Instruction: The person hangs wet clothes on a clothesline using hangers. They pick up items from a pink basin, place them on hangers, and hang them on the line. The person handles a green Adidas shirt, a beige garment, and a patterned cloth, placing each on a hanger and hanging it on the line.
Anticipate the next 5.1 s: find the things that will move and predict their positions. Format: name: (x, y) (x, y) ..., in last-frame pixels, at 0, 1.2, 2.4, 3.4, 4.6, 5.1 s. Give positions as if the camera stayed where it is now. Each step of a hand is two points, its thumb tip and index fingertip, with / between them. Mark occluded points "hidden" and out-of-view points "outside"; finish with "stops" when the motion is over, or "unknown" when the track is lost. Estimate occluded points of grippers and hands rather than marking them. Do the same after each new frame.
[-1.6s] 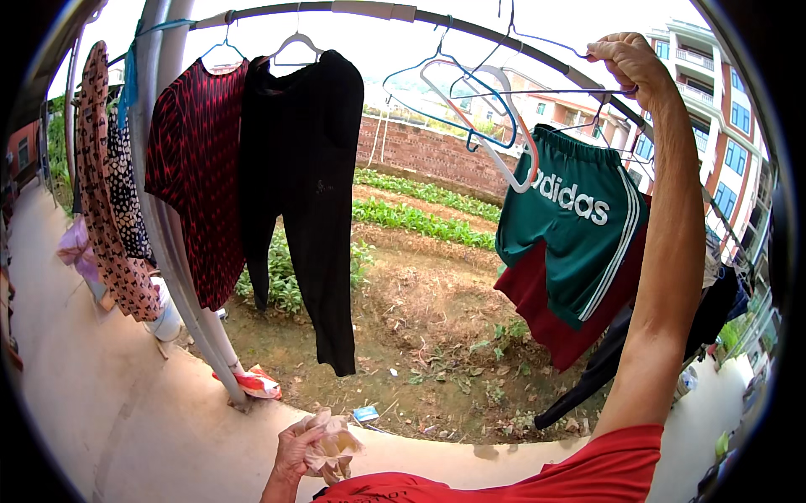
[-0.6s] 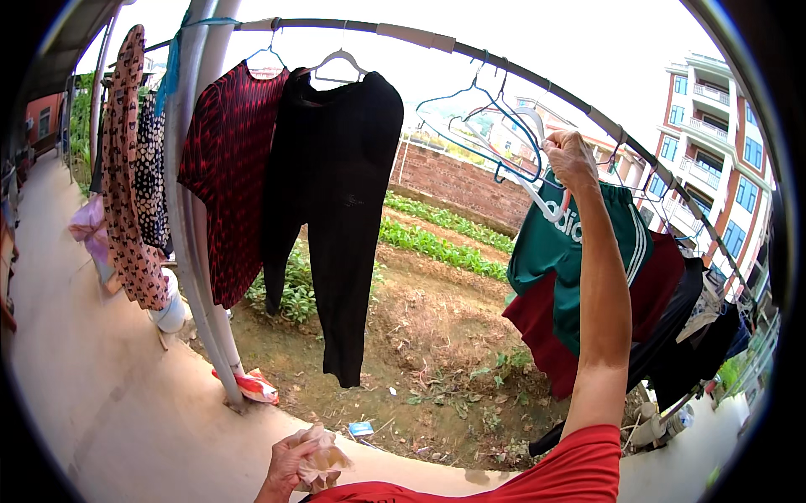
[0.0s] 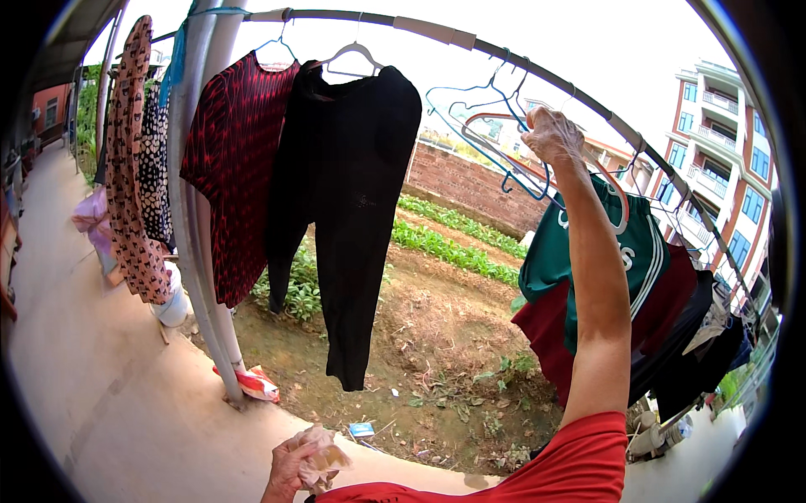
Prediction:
beige baby garment: (321, 459) (293, 434) (313, 463) (339, 498) (335, 465) (314, 457)
blue wire hanger: (491, 132) (437, 387) (248, 463) (263, 500) (253, 482) (226, 480)
left hand: (318, 448)/(316, 436) (289, 407)/(294, 401) (284, 442)/(291, 423) (271, 493)/(286, 492) (243, 502)/(250, 484) (209, 486)/(216, 464)
right hand: (528, 134)/(534, 132) (474, 396)/(467, 387) (328, 450)/(320, 446) (329, 491)/(330, 489) (325, 459)/(333, 449) (385, 443)/(385, 445)

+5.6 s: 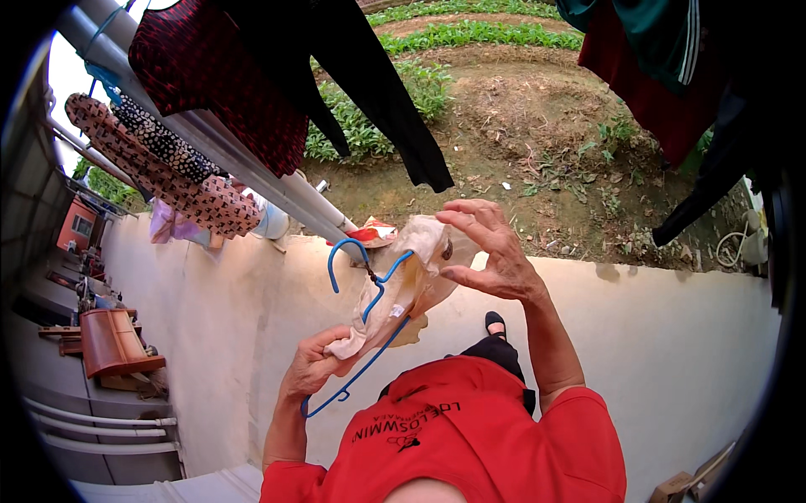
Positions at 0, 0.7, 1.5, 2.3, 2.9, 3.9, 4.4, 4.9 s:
beige baby garment: (405, 279) (441, 325) (385, 269) (407, 301) (418, 325) (458, 233) (457, 214) (490, 251)
blue wire hanger: (365, 321) (346, 272) (443, 137) (469, 183) (594, 186) hidden hidden hidden
left hand: (352, 357)/(359, 335) (408, 317)/(409, 310) (354, 239)/(355, 230) (403, 290)/(408, 284) (410, 301)/(411, 299) (440, 231)/(437, 231) (453, 210)/(443, 206) (469, 225)/(475, 216)
right hand: (450, 266)/(450, 221) (411, 246)/(402, 253) (516, 158)/(491, 161) (528, 200)/(505, 199) (597, 187)/(593, 186) unknown

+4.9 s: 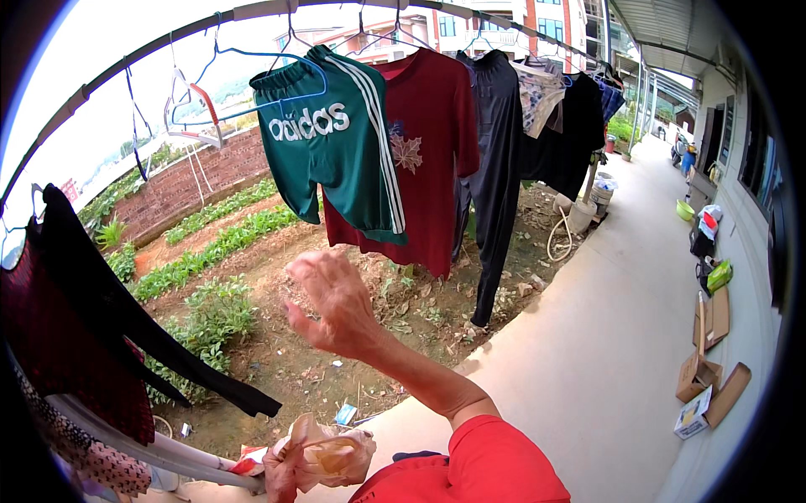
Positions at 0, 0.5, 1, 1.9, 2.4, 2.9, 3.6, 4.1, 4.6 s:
beige baby garment: (327, 455) (379, 489) (508, 437) (637, 331) (638, 282) (638, 300) (624, 280) (616, 282) (628, 241)
left hand: (299, 446)/(300, 437) (345, 479)/(349, 463) (461, 440)/(457, 432) (626, 311)/(625, 311) (618, 275)/(616, 276) (622, 299)/(619, 300) (604, 287)/(602, 288) (596, 279)/(594, 281) (620, 233)/(618, 233)
right hand: (291, 311)/(289, 274) (394, 480)/(387, 464) (537, 414)/(536, 398) (654, 331)/(657, 320) (658, 285)/(655, 281) (658, 285)/(655, 281) (638, 263)/(634, 264) (626, 260)/(624, 263) (635, 229)/(633, 230)

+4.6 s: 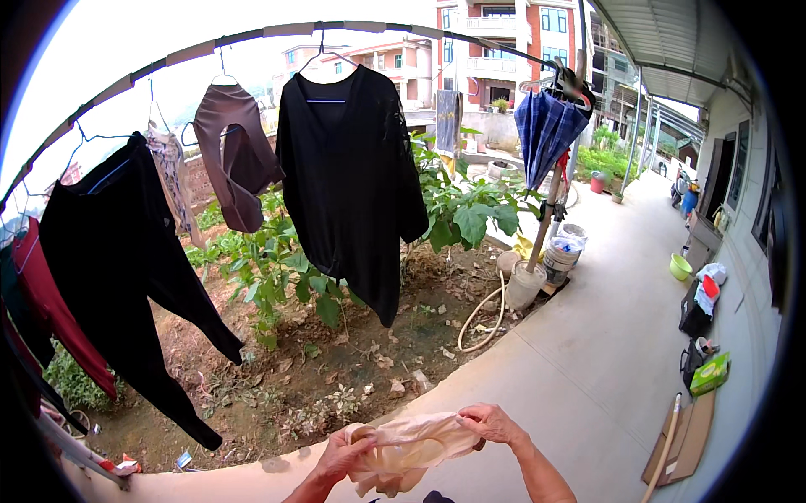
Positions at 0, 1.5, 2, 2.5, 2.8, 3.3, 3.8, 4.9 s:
beige baby garment: (405, 451) (455, 293) (474, 253) (485, 262) (485, 262) (479, 247) (494, 295) (501, 343)
violet wire hanger: (450, 82) (469, 70) (492, 138) (508, 157) (499, 193) (476, 301) (512, 249) (490, 365)
gray and yellow patterned towel: (447, 123) (452, 103) (482, 169) (489, 205) (479, 231) (449, 258) (440, 308) (436, 362)
left hand: (373, 439)/(375, 433) (442, 266)/(443, 268) (460, 220)/(455, 224) (470, 226)/(469, 240) (473, 232)/(468, 245) (445, 225)/(452, 227) (460, 278)/(467, 281) (477, 334)/(480, 331)
right hand: (464, 417)/(463, 415) (484, 69)/(484, 74) (526, 140)/(523, 144) (549, 163)/(543, 164) (529, 201)/(524, 196) (497, 296)/(495, 297) (531, 248)/(528, 241) (486, 331)/(484, 339)

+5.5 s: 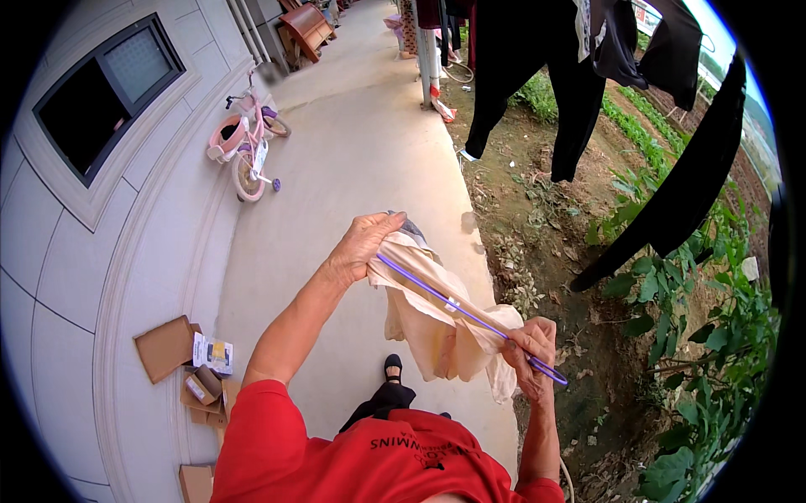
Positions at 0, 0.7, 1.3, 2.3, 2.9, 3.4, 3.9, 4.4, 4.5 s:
beige baby garment: (438, 317) (352, 201) (376, 138) (369, 68) (380, 43) (381, 43) (363, 51) stops
violet wire hanger: (463, 312) (362, 204) (384, 137) (387, 63) (388, 43) (386, 41) (368, 53) stops
gray and yellow patterned towel: (411, 229) (328, 147) (349, 102) (325, 71) (368, 48) (357, 51) (354, 53) stops
left hand: (404, 217)/(404, 233) (327, 139)/(321, 156) (343, 96)/(338, 108) (336, 56)/(335, 58) (372, 41)/(375, 40) (368, 45)/(370, 44) (358, 48)/(360, 45) stops
right hand: (511, 342)/(510, 332) (401, 238)/(401, 231) (409, 159)/(410, 160) (396, 63)/(395, 65) (394, 42)/(392, 41) (390, 38)/(391, 37) (390, 45)/(392, 52) (370, 58)/(370, 65) (377, 54)/(377, 58)

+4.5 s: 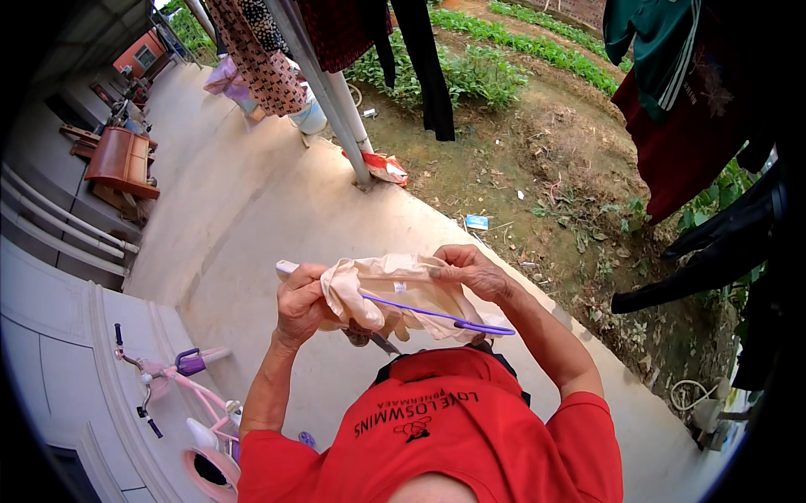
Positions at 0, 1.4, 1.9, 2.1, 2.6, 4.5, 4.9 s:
beige baby garment: (397, 297) (400, 291) (476, 185) (492, 174) (518, 186) (601, 126) (603, 79)
violet wire hanger: (416, 312) (395, 258) (525, 155) (544, 147) (584, 132) (611, 31) (606, 13)
gray and yellow patterned towel: (365, 337) (326, 339) (323, 295) (318, 268) (386, 245) (336, 212) (487, 21)
left hand: (338, 290)/(340, 279) (327, 255)/(331, 245) (300, 209)/(279, 185) (330, 161)/(301, 124) (388, 166)/(398, 158) (403, 74)/(404, 80) outside
right hand: (434, 275)/(431, 278) (487, 272)/(483, 263) (569, 219)/(566, 216) (603, 212)/(598, 210) (639, 193)/(641, 185) (661, 124)/(648, 104) (657, 92)/(644, 78)

